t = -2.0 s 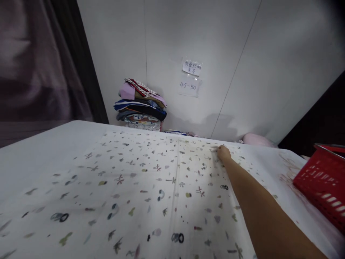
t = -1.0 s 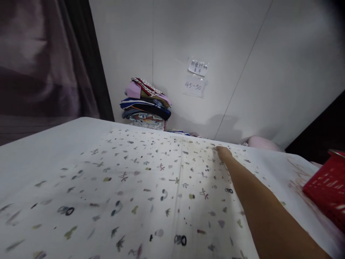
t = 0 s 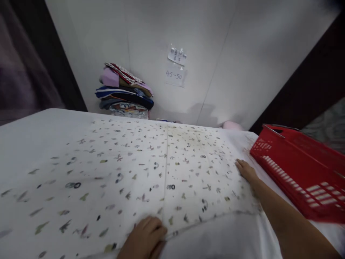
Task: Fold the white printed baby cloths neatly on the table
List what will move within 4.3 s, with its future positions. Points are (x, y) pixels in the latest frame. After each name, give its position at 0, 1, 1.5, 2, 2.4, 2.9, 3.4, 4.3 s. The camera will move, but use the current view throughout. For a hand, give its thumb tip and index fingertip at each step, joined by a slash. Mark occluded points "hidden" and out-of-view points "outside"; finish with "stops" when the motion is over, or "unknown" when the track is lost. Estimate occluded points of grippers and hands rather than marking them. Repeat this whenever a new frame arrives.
left hand: (163, 238)/(169, 237) (179, 234)/(180, 231) (186, 237)/(188, 238) (196, 236)/(194, 235) (194, 232)/(193, 236) (205, 238)/(200, 230) (207, 230)/(205, 229) (214, 226)/(214, 223)
right hand: (237, 163)/(236, 161) (266, 198)/(264, 198) (278, 196)/(275, 195) (279, 204)/(278, 199) (254, 224)/(246, 213) (256, 217)/(247, 213) (256, 222)/(245, 214) (256, 217)/(249, 213)

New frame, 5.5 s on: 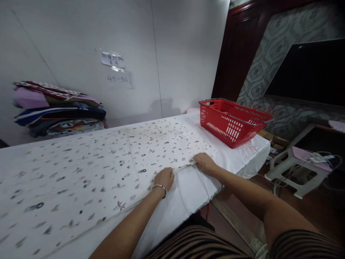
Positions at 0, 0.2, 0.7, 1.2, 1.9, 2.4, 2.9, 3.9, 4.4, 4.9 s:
left hand: (171, 173)/(173, 174) (173, 175)/(174, 176) (177, 176)/(179, 176) (177, 172)/(178, 175) (174, 170)/(176, 170) (174, 171)/(177, 172) (184, 175)/(181, 175) (182, 172)/(181, 174) (181, 172)/(181, 175) (185, 171)/(183, 175)
right hand: (197, 163)/(194, 161) (200, 160)/(198, 161) (206, 161)/(199, 159) (198, 160)/(197, 162) (197, 159)/(197, 160) (197, 158)/(195, 159) (214, 150)/(216, 153) (211, 150)/(213, 153) (212, 150)/(213, 150) unknown

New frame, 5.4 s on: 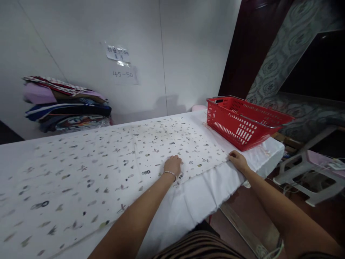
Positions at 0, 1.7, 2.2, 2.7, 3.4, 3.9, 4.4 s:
left hand: (178, 164)/(180, 164) (180, 133)/(176, 130) (182, 139)/(179, 135) (148, 183)/(145, 170) (96, 227)/(93, 212) (137, 213)/(141, 208) (139, 207)/(140, 208)

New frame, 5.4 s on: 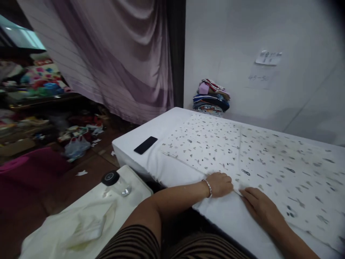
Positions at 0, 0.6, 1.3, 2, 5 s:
left hand: (233, 190)/(227, 188) (183, 159)/(183, 161) (162, 149)/(160, 151) (161, 149)/(156, 149) (158, 149)/(159, 146)
right hand: (244, 199)/(239, 193) (235, 198)/(232, 189) (223, 188)/(221, 186) (222, 188)/(219, 185) (222, 184)/(218, 185)

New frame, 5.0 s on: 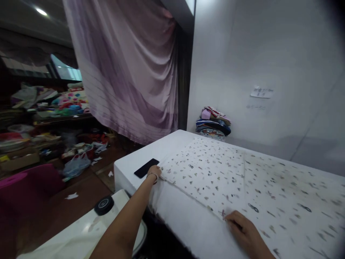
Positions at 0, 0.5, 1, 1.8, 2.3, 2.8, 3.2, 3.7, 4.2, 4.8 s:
white printed baby cloth: (243, 178) (243, 178) (251, 185) (260, 193) (262, 188) (301, 206) (290, 202) (290, 202) (289, 204) (299, 205)
left hand: (159, 173)/(160, 169) (160, 166)/(160, 168) unknown
right hand: (227, 221)/(223, 223) (234, 222)/(226, 217) (234, 213)/(229, 208) (266, 210)/(263, 212) (276, 201)/(274, 197) unknown

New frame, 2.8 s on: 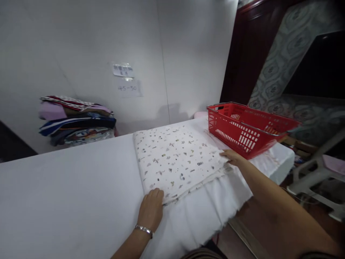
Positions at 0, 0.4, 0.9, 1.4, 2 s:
left hand: (156, 203)/(163, 200) (152, 204)/(158, 204) (151, 208)/(155, 209) (152, 210)/(153, 209) (122, 205)/(122, 198)

